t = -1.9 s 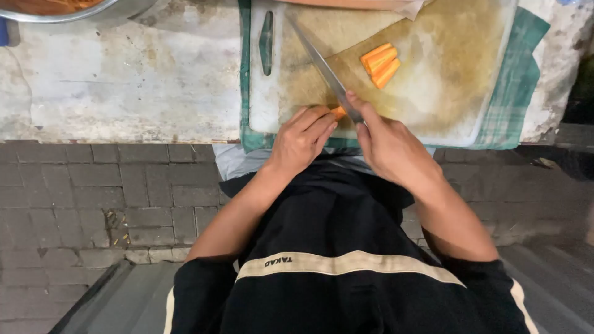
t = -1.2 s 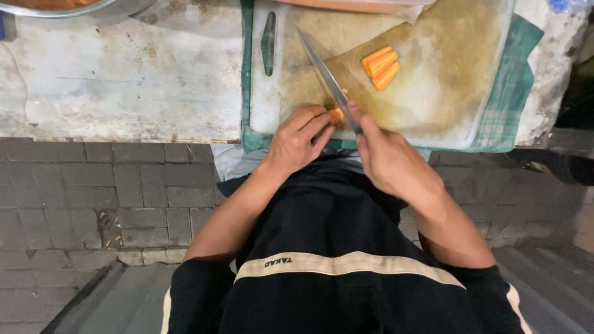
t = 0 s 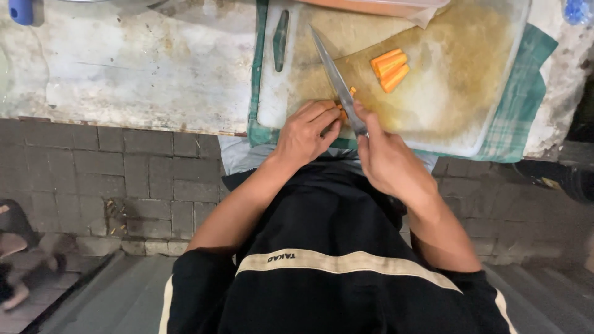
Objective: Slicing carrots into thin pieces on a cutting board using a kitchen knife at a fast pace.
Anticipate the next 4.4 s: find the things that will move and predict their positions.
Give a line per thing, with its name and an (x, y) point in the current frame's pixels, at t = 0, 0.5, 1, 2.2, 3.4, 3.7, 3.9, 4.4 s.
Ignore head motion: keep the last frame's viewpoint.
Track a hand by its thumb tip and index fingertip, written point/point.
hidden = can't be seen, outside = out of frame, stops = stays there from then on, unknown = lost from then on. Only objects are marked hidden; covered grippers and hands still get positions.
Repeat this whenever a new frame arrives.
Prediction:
kitchen knife with black handle: (345, 96) (346, 89) (342, 89) (335, 107) (385, 142) (372, 133) (359, 137) (370, 124)
bunch of thin carrot sticks: (343, 111) (345, 110) (343, 110) (351, 99) hidden hidden hidden hidden
left hand: (341, 118)/(343, 113) (342, 118)/(345, 114) (341, 117)/(344, 113) (373, 133)/(379, 133) (386, 96)/(356, 53) (393, 112)/(367, 70) (384, 85)/(370, 47) (373, 81)/(355, 24)
right hand: (361, 143)/(355, 110) (360, 131)/(353, 97) (356, 131)/(351, 102) (368, 156)/(385, 140) (397, 170)/(395, 152) (375, 161)/(376, 144) (362, 151)/(363, 139) (365, 174)/(374, 157)

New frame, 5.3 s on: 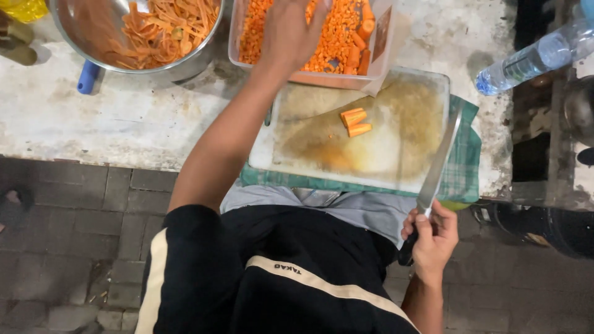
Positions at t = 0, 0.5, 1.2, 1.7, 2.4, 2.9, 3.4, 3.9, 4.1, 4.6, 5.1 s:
kitchen knife with black handle: (432, 183) (413, 174) (353, 166) (344, 168) (339, 161) (340, 165) (330, 153) (344, 162) (340, 164) (335, 159) (336, 154)
carrot piece: (355, 119) (359, 113) (330, 148) (329, 143) (327, 142) (325, 145) (328, 152) (326, 149) (324, 148) (325, 141) (320, 144)
right hand: (420, 213)/(432, 201) (401, 205)/(419, 190) (366, 198)/(362, 171) (363, 203)/(353, 174) (357, 194)/(348, 166) (354, 195)/(344, 164) (342, 186)/(339, 152) (355, 190)/(349, 159) (357, 196)/(347, 164) (352, 190)/(340, 159) (352, 182)/(342, 153)

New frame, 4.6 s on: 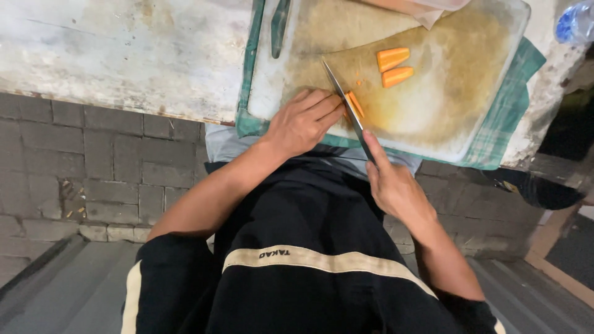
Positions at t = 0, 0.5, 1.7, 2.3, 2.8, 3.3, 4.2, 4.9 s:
kitchen knife with black handle: (358, 128) (363, 124) (400, 146) (382, 148) (371, 151) (370, 138) (354, 105) (338, 85)
carrot piece: (353, 107) (347, 112) (353, 114) (337, 106) (337, 108) (343, 104) (345, 103) (337, 104)
left hand: (338, 113)/(346, 108) (339, 115)/(343, 109) (349, 109)/(351, 111) (349, 120)/(332, 90) (344, 114)/(349, 101) (348, 113)/(347, 110) (348, 112)/(347, 109) (340, 113)/(342, 110)
right hand: (373, 169)/(366, 130) (377, 163)/(372, 124) (401, 180)/(412, 140) (387, 189)/(390, 150) (379, 191)/(377, 152) (377, 180)/(375, 141) (364, 155)/(359, 113) (350, 134)/(344, 88)

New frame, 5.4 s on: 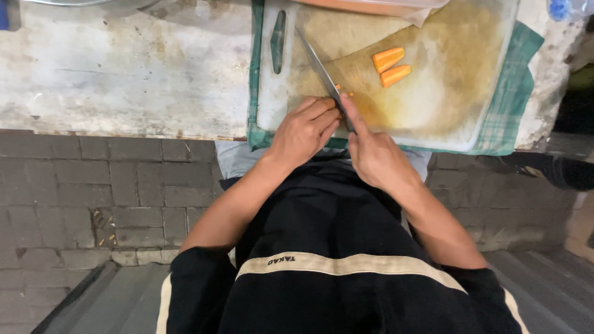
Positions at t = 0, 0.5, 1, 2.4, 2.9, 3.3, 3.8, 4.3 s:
kitchen knife with black handle: (334, 94) (334, 96) (329, 92) (325, 103) (350, 94) (352, 127) (387, 146) (350, 144)
carrot piece: (338, 108) (333, 111) (333, 111) (334, 103) (338, 100) (338, 100) (339, 95) hidden
left hand: (341, 116)/(343, 113) (337, 121)/(336, 117) (336, 119)/(337, 117) (327, 118)/(323, 115) (327, 112)/(328, 109) (372, 150)/(371, 114) (358, 88)/(330, 50) (379, 77)/(352, 39)
right hand: (356, 139)/(344, 96) (353, 141)/(341, 96) (349, 134)/(335, 89) (343, 142)/(330, 97) (363, 142)/(367, 112) (373, 166)/(384, 151) (398, 170)/(396, 153) (355, 153)/(357, 144)

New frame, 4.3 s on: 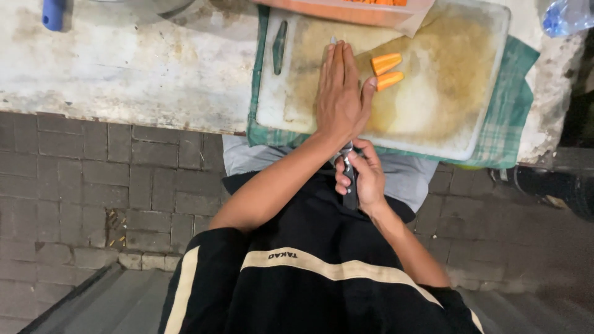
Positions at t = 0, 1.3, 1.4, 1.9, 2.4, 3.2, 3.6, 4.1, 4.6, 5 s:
kitchen knife with black handle: (345, 144) (425, 135) (407, 137) (368, 137) (362, 143) (361, 140) (357, 131) (362, 128) (360, 135) (354, 126)
carrot piece: (386, 63) hidden hidden (348, 112) (346, 109) (346, 105) (346, 105) (347, 114) (347, 105) (344, 104)
left hand: (372, 78)/(347, 44) (370, 64)/(377, 57) (358, 77)/(362, 73) (344, 121)/(350, 113) (347, 117)/(350, 111) (345, 117)/(348, 113) (344, 116)/(345, 114) (338, 119)/(341, 115) (335, 109)/(339, 108) (333, 109)/(337, 107)
right hand: (350, 152)/(352, 144) (417, 173)/(430, 153) (408, 172)/(412, 153) (376, 165)/(375, 146) (370, 170)/(373, 169) (372, 171)/(377, 175) (365, 161)/(370, 163) (368, 158)/(373, 157) (371, 161)/(378, 163) (366, 152)/(371, 148)

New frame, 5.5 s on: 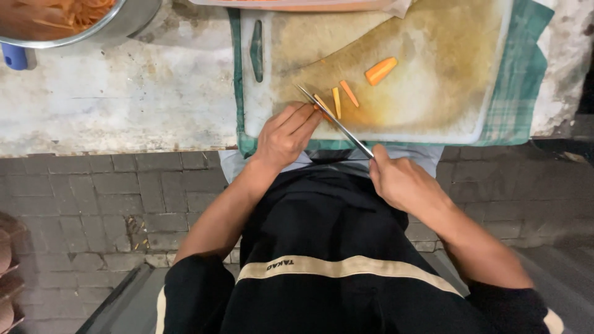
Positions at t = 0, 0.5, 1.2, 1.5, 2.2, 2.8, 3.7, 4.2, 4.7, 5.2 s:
kitchen knife with black handle: (355, 140) (362, 120) (378, 143) (373, 143) (353, 114) (334, 98) (331, 94) (325, 91) (323, 96) (323, 96)
left hand: (319, 116)/(324, 113) (320, 113)/(325, 104) (336, 125)/(332, 101) (327, 124)/(319, 99) (334, 120)/(335, 114) (330, 117)/(331, 115) (332, 117)/(332, 113) (328, 122)/(328, 116) (326, 121)/(323, 120) (325, 119)/(323, 117)
right hand: (370, 165)/(380, 168) (375, 154)/(381, 149) (387, 178)/(388, 167) (385, 177)/(385, 168) (367, 148)/(373, 142) (349, 124)/(355, 119) (348, 127)/(358, 125) (339, 122)/(350, 118) (340, 129)/(349, 125) (341, 132)/(352, 131)

